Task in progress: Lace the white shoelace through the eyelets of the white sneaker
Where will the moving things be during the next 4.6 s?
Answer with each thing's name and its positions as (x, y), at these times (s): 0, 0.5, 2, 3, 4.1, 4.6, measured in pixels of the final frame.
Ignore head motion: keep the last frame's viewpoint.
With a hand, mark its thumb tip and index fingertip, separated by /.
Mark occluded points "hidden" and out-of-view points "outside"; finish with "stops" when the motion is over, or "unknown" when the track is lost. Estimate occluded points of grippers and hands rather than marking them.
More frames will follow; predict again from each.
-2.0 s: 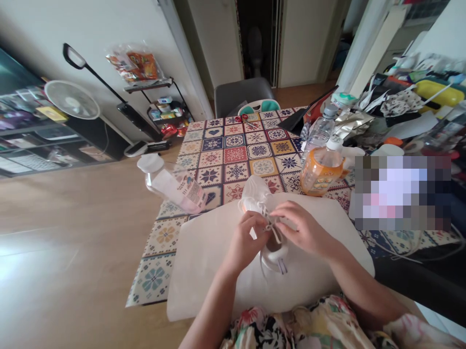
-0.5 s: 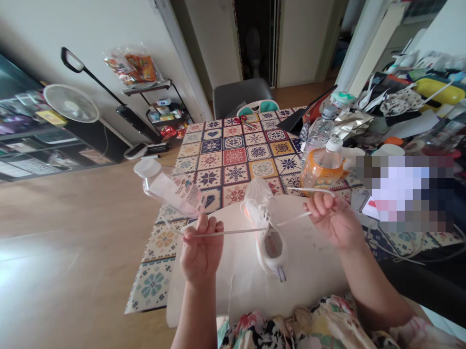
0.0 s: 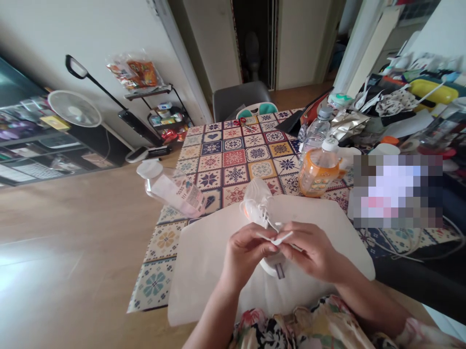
white shoelace: (272, 235) (276, 235) (264, 224) (266, 222) stops
left hand: (280, 249)/(277, 240) (281, 246)/(279, 249) (210, 217)/(201, 228) (254, 223)/(256, 226) (264, 221)/(262, 221) (265, 219)/(267, 218)
right hand: (281, 248)/(274, 253) (280, 246)/(286, 257) (326, 201)/(326, 214) (284, 220)/(279, 223) (268, 223)/(264, 215) (267, 225)/(269, 223)

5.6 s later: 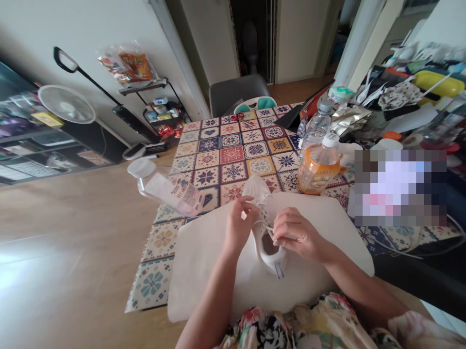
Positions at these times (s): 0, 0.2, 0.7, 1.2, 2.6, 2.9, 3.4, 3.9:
white shoelace: (265, 224) (266, 226) (265, 230) (267, 234) (263, 225) (270, 233) (267, 229) (269, 228)
left hand: (254, 208)/(252, 202) (251, 216)/(251, 218) (263, 234)/(263, 226) (264, 232)/(264, 227) (173, 237)/(179, 238) (269, 247)/(266, 229) (271, 237)/(268, 233) (273, 243)/(271, 246)
right hand: (274, 242)/(273, 242) (273, 230)/(273, 228) (269, 234)/(271, 235) (282, 273)/(288, 285) (344, 186)/(328, 208) (279, 227)/(270, 228) (272, 239)/(268, 242) (278, 223)/(277, 221)

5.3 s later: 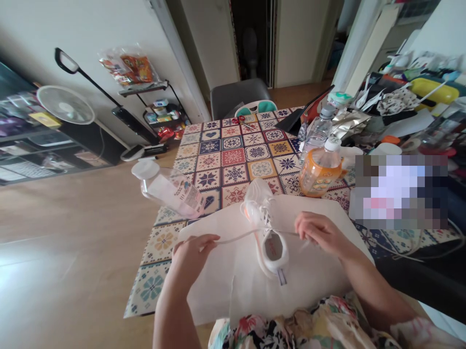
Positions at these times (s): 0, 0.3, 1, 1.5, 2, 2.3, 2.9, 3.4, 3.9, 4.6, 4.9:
white shoelace: (267, 227) (267, 228) (268, 227) (267, 222) (269, 222) (269, 222) (269, 225) (266, 229) (269, 231) (268, 236) (267, 235)
left hand: (214, 243)/(218, 239) (244, 232)/(249, 226) (250, 232)/(253, 241) (262, 225)/(265, 230) (271, 226)/(267, 226) (269, 227)/(266, 228) (268, 224)/(268, 224) (253, 214)/(256, 216) (256, 224)/(254, 217) (266, 238)/(265, 233) (269, 238)/(268, 232)
right hand: (301, 226)/(304, 243) (284, 239)/(289, 240) (299, 235)/(299, 239) (275, 218)/(275, 225) (271, 227)/(271, 225) (272, 223)/(270, 219) (270, 230)/(269, 228) (273, 248)/(276, 254) (277, 235)/(275, 234) (281, 252)/(274, 263) (280, 236)/(278, 234)

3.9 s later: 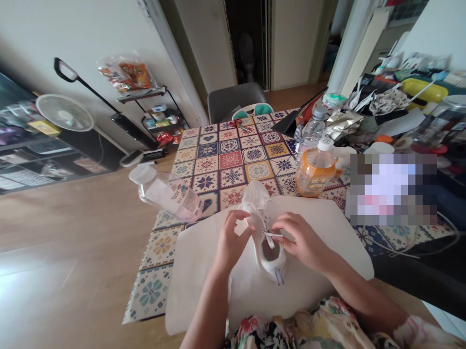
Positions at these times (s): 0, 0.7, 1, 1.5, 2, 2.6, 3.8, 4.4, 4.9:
left hand: (254, 225)/(251, 218) (263, 239)/(262, 234) (266, 239)/(265, 233) (267, 238)/(265, 242) (193, 247)/(197, 246) (273, 246)/(267, 247) (268, 242)/(262, 246) (212, 223)/(207, 231) (242, 233)/(246, 243)
right hand: (274, 235)/(272, 234) (276, 252)/(270, 262) (276, 236)/(274, 234) (273, 226)/(268, 228) (331, 196)/(318, 198) (271, 257)/(265, 253) (274, 248)/(263, 245) (322, 201)/(320, 210) (283, 226)/(298, 244)

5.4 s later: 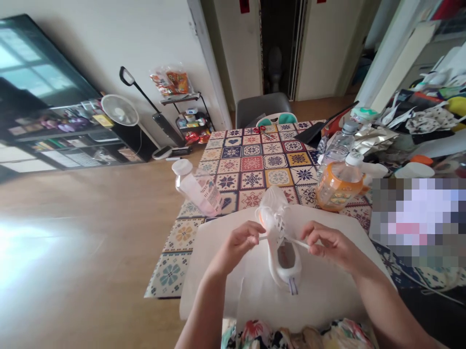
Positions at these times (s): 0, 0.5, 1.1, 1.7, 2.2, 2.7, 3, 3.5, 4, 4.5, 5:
white shoelace: (281, 237) (283, 231) (287, 233) (284, 229) (283, 230) (282, 229) (283, 234) (282, 236) (279, 233) (276, 251) (279, 237)
left hand: (261, 238)/(258, 247) (266, 227)/(265, 233) (289, 237)/(284, 232) (288, 235)/(281, 237) (286, 232)/(283, 234) (282, 227)/(279, 236) (274, 222)/(274, 229) (273, 219)/(272, 228) (277, 243)/(280, 239) (280, 245)/(283, 239) (285, 236)/(282, 242)
right hand: (306, 250)/(309, 255) (296, 227)/(294, 229) (285, 232)/(284, 234) (290, 228)/(289, 225) (285, 233)/(285, 240) (287, 236)/(281, 239) (288, 255)/(290, 262) (288, 257)/(291, 263) (283, 236)/(277, 238) (295, 257)/(291, 252) (290, 235)/(286, 238)

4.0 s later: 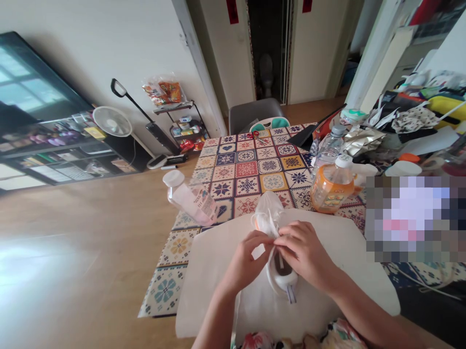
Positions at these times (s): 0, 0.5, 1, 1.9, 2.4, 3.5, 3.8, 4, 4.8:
white shoelace: (275, 239) (272, 259) (275, 243) (279, 243) (285, 248) (276, 244) (276, 234) (278, 240) (276, 243)
left hand: (273, 250)/(277, 246) (277, 252)/(280, 245) (281, 243)/(278, 249) (222, 247)/(226, 254) (288, 255)/(287, 254) (278, 251)/(274, 252) (237, 226)/(232, 234) (225, 228)/(219, 234) (256, 252)/(253, 260)
right hand: (279, 242)/(274, 245) (291, 264)/(286, 259) (286, 241)/(283, 244) (347, 212)/(334, 209) (286, 261)/(276, 261) (281, 256)/(279, 257) (317, 237)/(321, 249) (336, 221)/(342, 231) (297, 251)/(301, 260)

